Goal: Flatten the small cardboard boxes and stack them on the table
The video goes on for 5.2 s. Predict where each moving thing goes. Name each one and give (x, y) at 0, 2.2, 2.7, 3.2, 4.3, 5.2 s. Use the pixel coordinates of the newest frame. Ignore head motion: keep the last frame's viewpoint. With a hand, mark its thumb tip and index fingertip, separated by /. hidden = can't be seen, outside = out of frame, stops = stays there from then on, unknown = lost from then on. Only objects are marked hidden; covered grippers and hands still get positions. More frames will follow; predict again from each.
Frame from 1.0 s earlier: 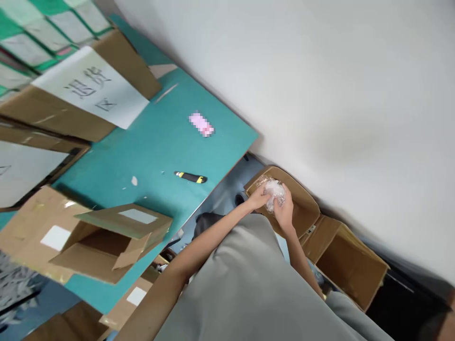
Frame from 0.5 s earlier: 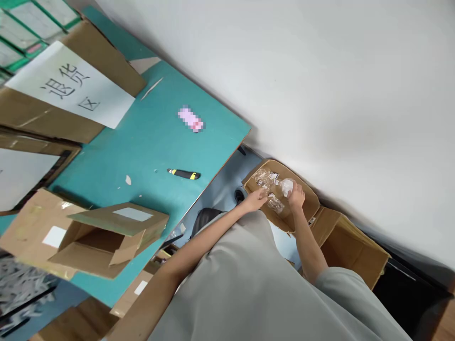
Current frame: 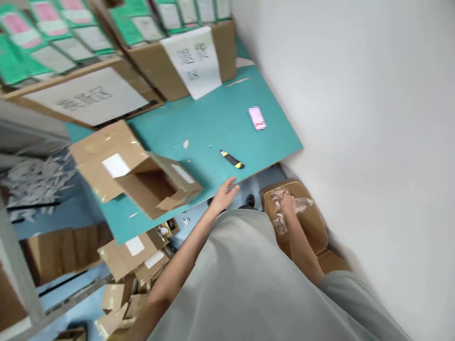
cardboard box with wide white label: (160, 185) (143, 173) (180, 134) (171, 159) (106, 164) (106, 164)
right hand: (282, 198)/(284, 196) (167, 163)/(166, 160) (177, 124)/(184, 129) (172, 134)/(174, 141) (145, 180)/(156, 178) (166, 258)/(172, 251)

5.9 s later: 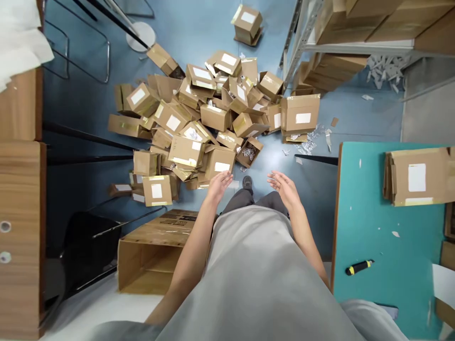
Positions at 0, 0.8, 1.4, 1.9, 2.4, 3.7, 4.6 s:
small cardboard box with yellow tape and labels: (186, 152) (186, 152) (183, 154) (193, 155) (206, 153) (383, 236) (363, 221)
crumpled clear plastic packaging: hidden hidden hidden hidden hidden (397, 246) (366, 227)
left hand: (228, 173)/(228, 172) (193, 167)/(193, 169) (192, 165)/(190, 166) (198, 160)/(195, 163) (211, 162)/(208, 161) (385, 255)/(386, 254) (365, 230)/(364, 231)
right hand: (275, 174)/(272, 173) (217, 158)/(221, 159) (195, 153)/(195, 147) (222, 166)/(220, 159) (240, 168)/(241, 166) (395, 258)/(386, 253) (401, 252)/(379, 244)

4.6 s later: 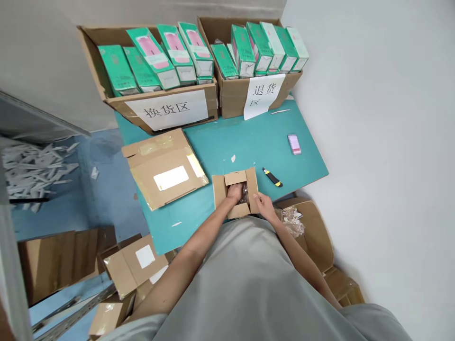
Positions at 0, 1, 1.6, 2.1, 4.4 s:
small cardboard box with yellow tape and labels: (237, 193) (230, 175) (230, 175) (230, 175) (238, 164)
crumpled clear plastic packaging: (242, 192) (290, 188) (340, 217) (343, 236) hidden
left hand: (245, 192)/(245, 187) (290, 188)/(286, 185) (332, 217)/(331, 209) (326, 214)/(325, 204) (252, 168)/(253, 161)
right hand: (253, 194)/(252, 200) (286, 198)/(288, 177) (329, 220)/(339, 212) (327, 223)/(331, 222) (253, 173)/(250, 179)

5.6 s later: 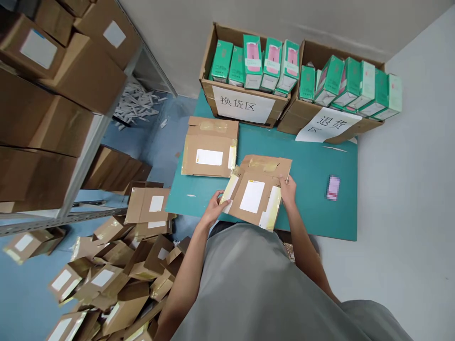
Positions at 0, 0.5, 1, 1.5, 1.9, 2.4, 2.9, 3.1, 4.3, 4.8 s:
small cardboard box with yellow tape and labels: (256, 192) (209, 147) (212, 149) stops
left hand: (232, 199)/(225, 193) (190, 164)/(184, 160) (192, 188)/(189, 183) (196, 234)/(195, 229) (208, 286)/(204, 280) outside outside outside unknown
right hand: (282, 174)/(279, 174) (230, 142)/(237, 139) (229, 179)/(235, 172) (223, 216)/(223, 212) (221, 266)/(222, 261) (203, 323)/(208, 310) outside outside outside/(181, 335) outside

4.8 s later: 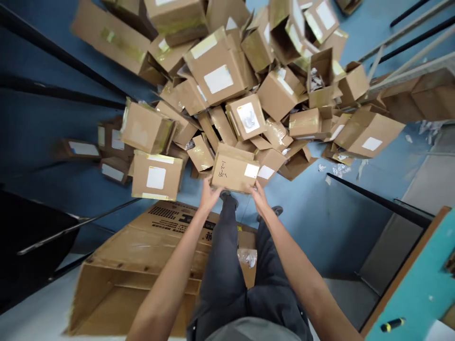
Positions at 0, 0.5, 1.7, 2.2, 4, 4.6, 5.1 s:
small cardboard box with handwritten numbers: (235, 169) (363, 235) (434, 296) (446, 306) outside outside (427, 278)
white paper scraps: hidden hidden (427, 291) (442, 302) (434, 299) stops
left hand: (223, 187)/(214, 175) (361, 265)/(354, 243) outside outside outside outside outside
right hand: (246, 183)/(247, 176) (395, 279)/(380, 254) outside/(453, 330) outside outside outside outside/(449, 311)

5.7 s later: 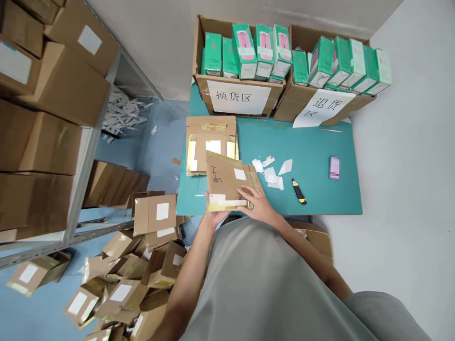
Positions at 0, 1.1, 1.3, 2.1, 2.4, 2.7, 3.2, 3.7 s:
small cardboard box with handwritten numbers: (231, 183) (209, 145) stops
white paper scraps: (272, 171) (272, 171) (272, 171) (276, 171) (279, 178) (277, 194) (276, 229) (302, 259)
left hand: (210, 185)/(228, 181) (216, 171)/(219, 173) (245, 178)/(240, 175) (272, 182)/(271, 169) (273, 188)/(275, 182) (271, 201)/(273, 198) (270, 228)/(273, 227) (296, 256)/(298, 255)
right hand: (237, 208)/(235, 189) (271, 204)/(271, 196) unknown

